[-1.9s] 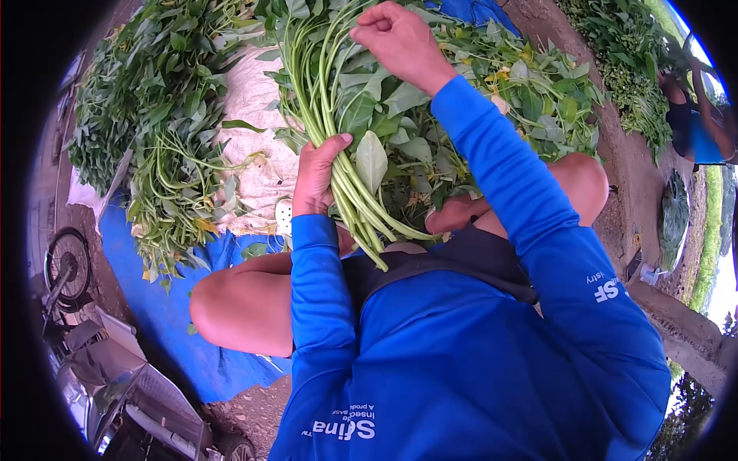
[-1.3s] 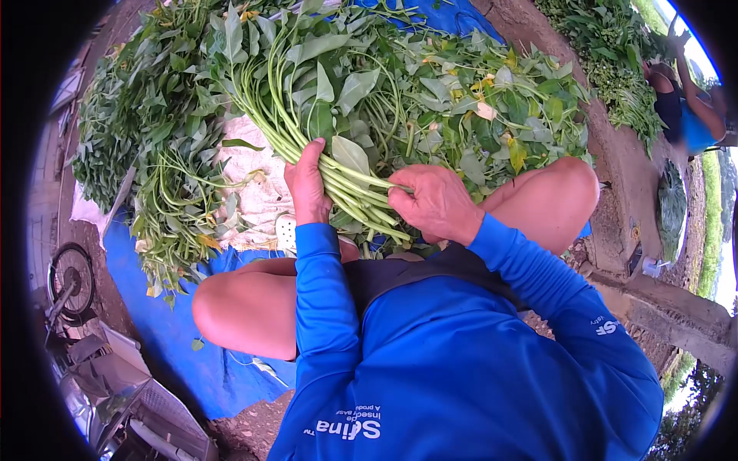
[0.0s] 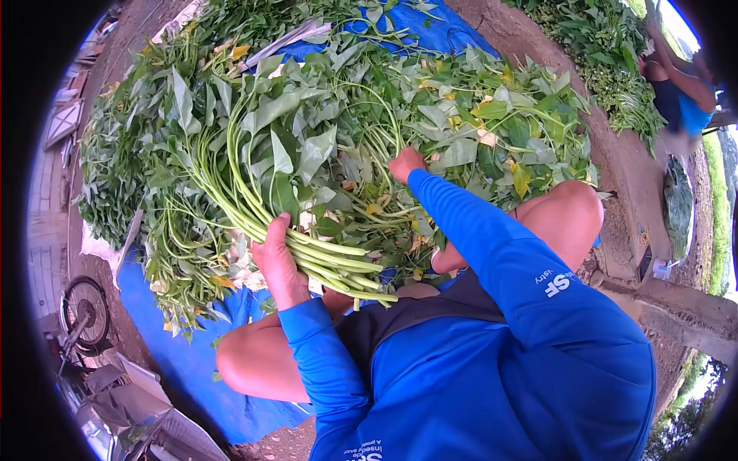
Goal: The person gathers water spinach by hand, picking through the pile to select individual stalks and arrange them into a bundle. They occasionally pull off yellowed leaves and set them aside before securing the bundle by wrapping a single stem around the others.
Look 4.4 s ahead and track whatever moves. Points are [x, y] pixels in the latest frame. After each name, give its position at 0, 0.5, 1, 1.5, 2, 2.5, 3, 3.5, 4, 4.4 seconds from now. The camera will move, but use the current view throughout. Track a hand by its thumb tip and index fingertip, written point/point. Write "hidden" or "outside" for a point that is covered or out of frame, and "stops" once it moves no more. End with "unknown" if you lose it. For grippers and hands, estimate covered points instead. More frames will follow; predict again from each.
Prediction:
bundle of water spinach: [244, 194] [256, 188] [302, 190] [316, 197] [314, 196] [293, 181] [308, 174] [299, 173] [272, 185] [245, 188]
water spinach stalk: [381, 101] [346, 81] [317, 4] [322, 206] hidden hidden hidden hidden hidden hidden
left hand: [283, 214]/[280, 213] [291, 202]/[295, 202] [339, 208]/[339, 208] [348, 210]/[352, 209] [349, 211]/[348, 210] [330, 204]/[330, 201] [350, 208]/[343, 194] [339, 205]/[339, 200] [313, 204]/[316, 202] [291, 209]/[283, 204]
right hand: [393, 162]/[399, 160] [396, 104]/[397, 95] [387, 32]/[383, 18] [376, 228]/[375, 218] [377, 233]/[373, 222] [465, 163]/[462, 144] [333, 178]/[336, 181] [369, 187]/[368, 187] [400, 236]/[393, 227] [368, 289]/[374, 285]

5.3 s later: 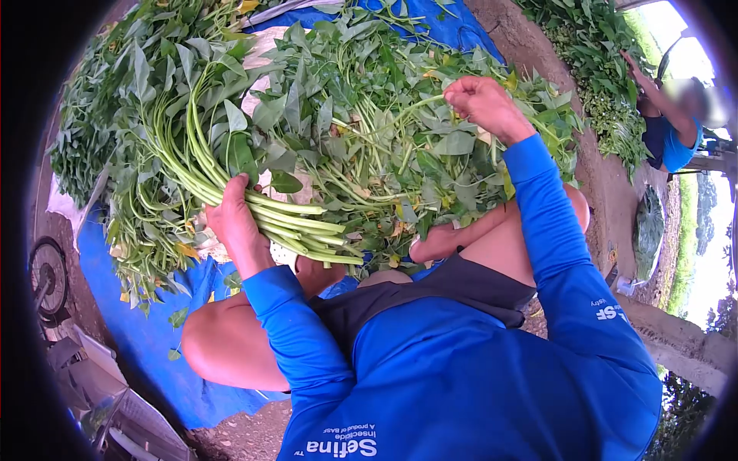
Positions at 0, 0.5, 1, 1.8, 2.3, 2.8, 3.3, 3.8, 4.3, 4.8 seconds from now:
bundle of water spinach: [194, 159] [163, 174] [165, 195] [178, 186] [198, 177] [232, 167] [286, 159] [304, 160] [328, 162] [332, 162]
water spinach stalk: [409, 111] [363, 140] [347, 134] [391, 84] [405, 95] [447, 45] [456, 38] [448, 18] [353, 165] hidden
left hand: [242, 175]/[235, 173] [215, 187]/[208, 184] [213, 199]/[210, 197] [225, 195]/[223, 192] [240, 194]/[235, 191] [275, 185]/[276, 184] [321, 183]/[316, 179] [341, 180]/[339, 179] [355, 182]/[360, 183] [360, 184]/[359, 187]
right hand: [448, 96]/[448, 101] [392, 178]/[391, 176] [382, 143]/[377, 135] [461, 99]/[445, 94] [455, 117]/[459, 130] [518, 97]/[499, 90] [505, 124]/[490, 119] [505, 105]/[487, 92] [390, 214]/[386, 223] [379, 232]/[375, 229]

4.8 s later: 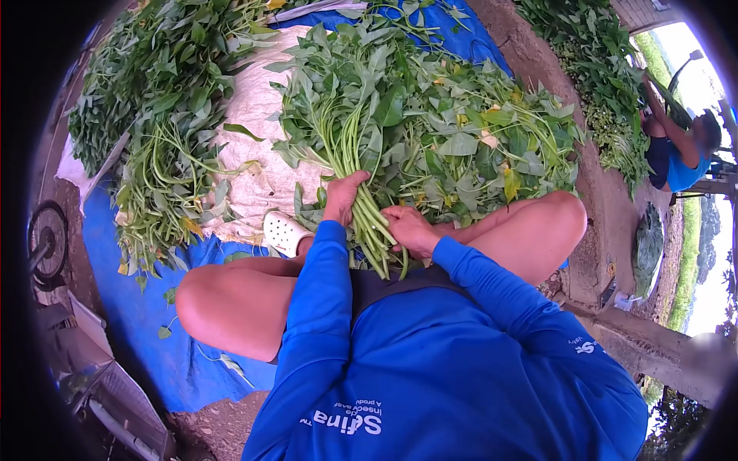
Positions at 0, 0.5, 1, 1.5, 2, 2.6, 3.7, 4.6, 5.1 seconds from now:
bundle of water spinach: [343, 150] [299, 120] [186, 130] [212, 136] [251, 118] [275, 121] [332, 147] [332, 143] [339, 142]
water spinach stalk: hidden hidden hidden [377, 113] [449, 86] [454, 76] [364, 164] [372, 140] [369, 138]
left hand: [367, 173]/[365, 176] [332, 141]/[330, 139] [235, 146]/[231, 150] [248, 149]/[248, 150] [288, 145]/[286, 146] [314, 152]/[313, 152] [360, 170]/[359, 171] [362, 162]/[363, 164] [369, 164]/[369, 165]
right hand: [381, 220]/[377, 217] [384, 217]/[386, 218] [432, 144]/[428, 135] [404, 131]/[402, 128] [478, 129]/[468, 119] [488, 117]/[479, 119] [389, 196]/[397, 207] [389, 166]/[395, 170] [377, 172]/[384, 182]

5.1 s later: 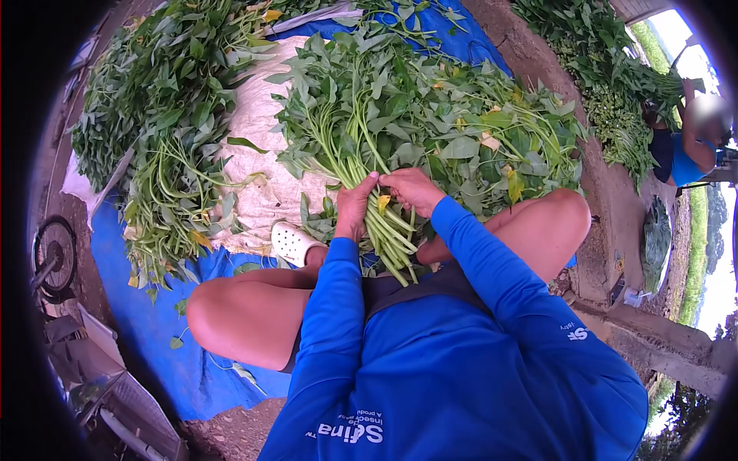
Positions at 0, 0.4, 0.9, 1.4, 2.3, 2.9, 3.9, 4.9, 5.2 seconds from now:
bundle of water spinach: [343, 152] [343, 150] [348, 134] [188, 108] [159, 127] [244, 113] [296, 156] [230, 163] [242, 153]
water spinach stalk: [371, 148] [430, 88] hidden hidden hidden hidden hidden hidden hidden
water spinach stalk: hidden hidden hidden [323, 165] [328, 122] [426, 25] hidden hidden hidden
water spinach stalk: hidden hidden hidden hidden hidden hidden [376, 147] [352, 123] [388, 79]
left hand: [373, 173]/[373, 174] [371, 175]/[361, 177] [359, 180]/[341, 172] [216, 132]/[207, 130] [187, 143]/[186, 141] [281, 142]/[272, 135] [322, 177]/[319, 178] [266, 176]/[262, 177] [277, 168]/[277, 171]
right hand: [381, 180]/[388, 190] [447, 114]/[449, 108] [387, 186]/[389, 178] [355, 180]/[354, 182] [354, 133]/[356, 130] [442, 84]/[442, 74] [400, 164]/[398, 162] [388, 138]/[385, 130] [429, 121]/[426, 117]

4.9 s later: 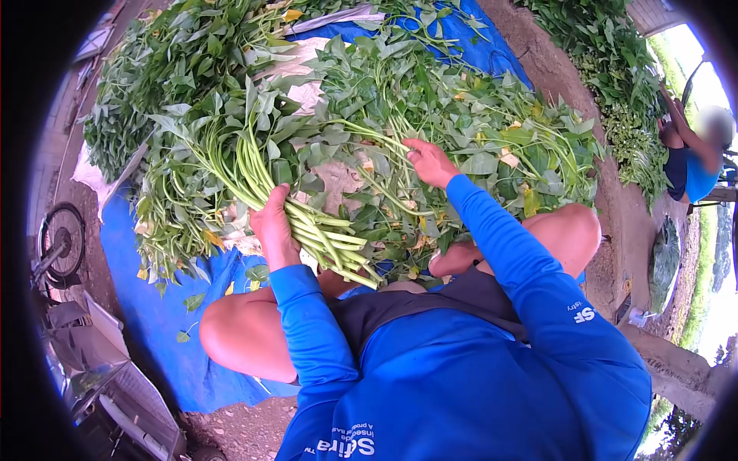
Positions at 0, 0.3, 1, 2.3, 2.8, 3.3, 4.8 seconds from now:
bundle of water spinach: [247, 171] [260, 162] [351, 174] [317, 145] [308, 134] [224, 156] [323, 135]
water spinach stalk: [371, 134] [411, 94] [371, 181] hidden hidden hidden hidden
water spinach stalk: [386, 194] [386, 194] [386, 194] [386, 194] [386, 194] [380, 188] [350, 123]
left hand: [283, 186]/[279, 186] [295, 180]/[295, 181] [371, 192]/[378, 194] [350, 169]/[337, 155] [344, 165]/[329, 150] [268, 170]/[249, 165] [353, 170]/[342, 155]
right hand: [408, 151]/[405, 142] [451, 140]/[448, 135] [398, 220]/[398, 218] [410, 230]/[407, 223] [387, 276]/[394, 269] [407, 194]/[406, 194] [366, 184]/[365, 169]

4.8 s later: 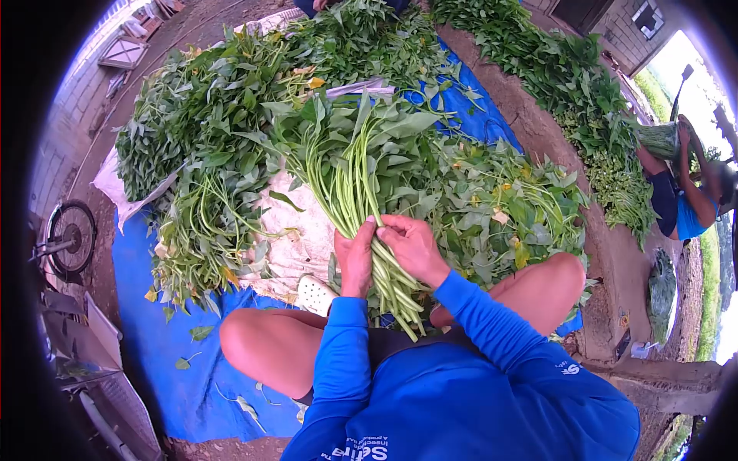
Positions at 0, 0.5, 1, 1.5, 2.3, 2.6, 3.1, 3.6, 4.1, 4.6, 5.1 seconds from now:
bundle of water spinach: [348, 190] [338, 193] [320, 195] [323, 195] [323, 196] [324, 192] [300, 190] [285, 188] [286, 186] [288, 183] [306, 186]
thick water spinach stalk: [407, 217] [407, 217] [407, 217] [407, 217] [407, 217] [407, 217] [407, 217] [401, 210] [447, 161] [575, 135] [554, 229]
left hand: [371, 220]/[362, 208] [367, 216]/[355, 205] [343, 212]/[347, 217] [347, 214]/[346, 213] [347, 221]/[348, 216] [346, 217]/[349, 217] [326, 210]/[329, 214] [314, 203]/[313, 206] [313, 201]/[313, 206] [319, 206]/[320, 212] [332, 210]/[333, 215]
right hand: [381, 231]/[380, 220] [389, 255]/[390, 252] [417, 285]/[411, 273] [428, 268]/[426, 261] [401, 271]/[386, 259] [400, 263]/[388, 251] [437, 299]/[432, 295] [417, 222]/[415, 220] [449, 168]/[447, 168] [596, 116]/[591, 112] [564, 226]/[562, 230]

